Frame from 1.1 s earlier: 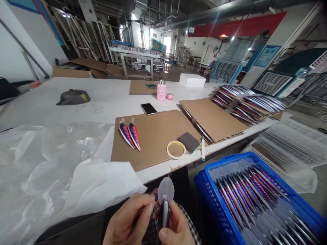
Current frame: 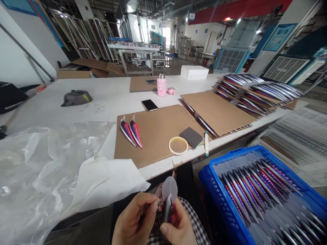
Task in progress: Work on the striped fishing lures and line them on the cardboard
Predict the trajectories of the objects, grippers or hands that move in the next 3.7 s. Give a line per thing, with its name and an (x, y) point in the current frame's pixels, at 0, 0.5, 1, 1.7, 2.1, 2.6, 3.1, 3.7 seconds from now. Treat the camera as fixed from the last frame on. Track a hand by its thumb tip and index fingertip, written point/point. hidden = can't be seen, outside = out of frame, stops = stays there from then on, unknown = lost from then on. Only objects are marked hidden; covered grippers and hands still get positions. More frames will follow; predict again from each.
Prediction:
left hand: (157, 205)/(154, 202) (158, 207)/(160, 206) (156, 206)/(157, 201) (152, 200)/(158, 202) (154, 205)/(158, 199) (156, 202)/(156, 201) (155, 201)/(154, 195) (154, 203)/(156, 198)
right hand: (165, 231)/(165, 194) (158, 233)/(162, 197) (158, 231)/(161, 197) (160, 232)/(158, 200) (161, 229)/(157, 200) (163, 228)/(159, 197) (163, 229)/(162, 197) (163, 229)/(162, 197)

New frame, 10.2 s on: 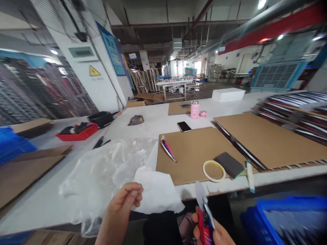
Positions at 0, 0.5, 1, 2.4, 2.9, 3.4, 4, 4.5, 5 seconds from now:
striped fishing lure with clear lip: hidden (207, 233) (209, 235) (201, 244) outside (203, 244) (202, 242) (200, 242) (199, 244)
left hand: (137, 190)/(138, 189) (181, 217)/(184, 216) (198, 225)/(195, 225) (193, 232)/(192, 235) (194, 231)/(191, 231) (193, 228)/(197, 226) (192, 227)/(192, 223) (185, 225)/(188, 223) (190, 229)/(187, 223)

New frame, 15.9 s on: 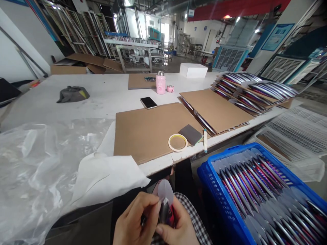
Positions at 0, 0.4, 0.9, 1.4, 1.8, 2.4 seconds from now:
striped fishing lure with clear lip: (166, 212) (168, 208) (168, 204) (168, 204) (167, 202) (165, 204)
left hand: (157, 205)/(159, 207) (156, 200)/(162, 197) (160, 198)/(161, 199) (157, 196)/(161, 201) (157, 196)/(158, 192) (156, 198)/(156, 194)
right hand: (156, 231)/(159, 193) (158, 221)/(163, 192) (163, 214)/(165, 189) (165, 218)/(165, 190) (165, 218)/(162, 190) (163, 220)/(161, 191)

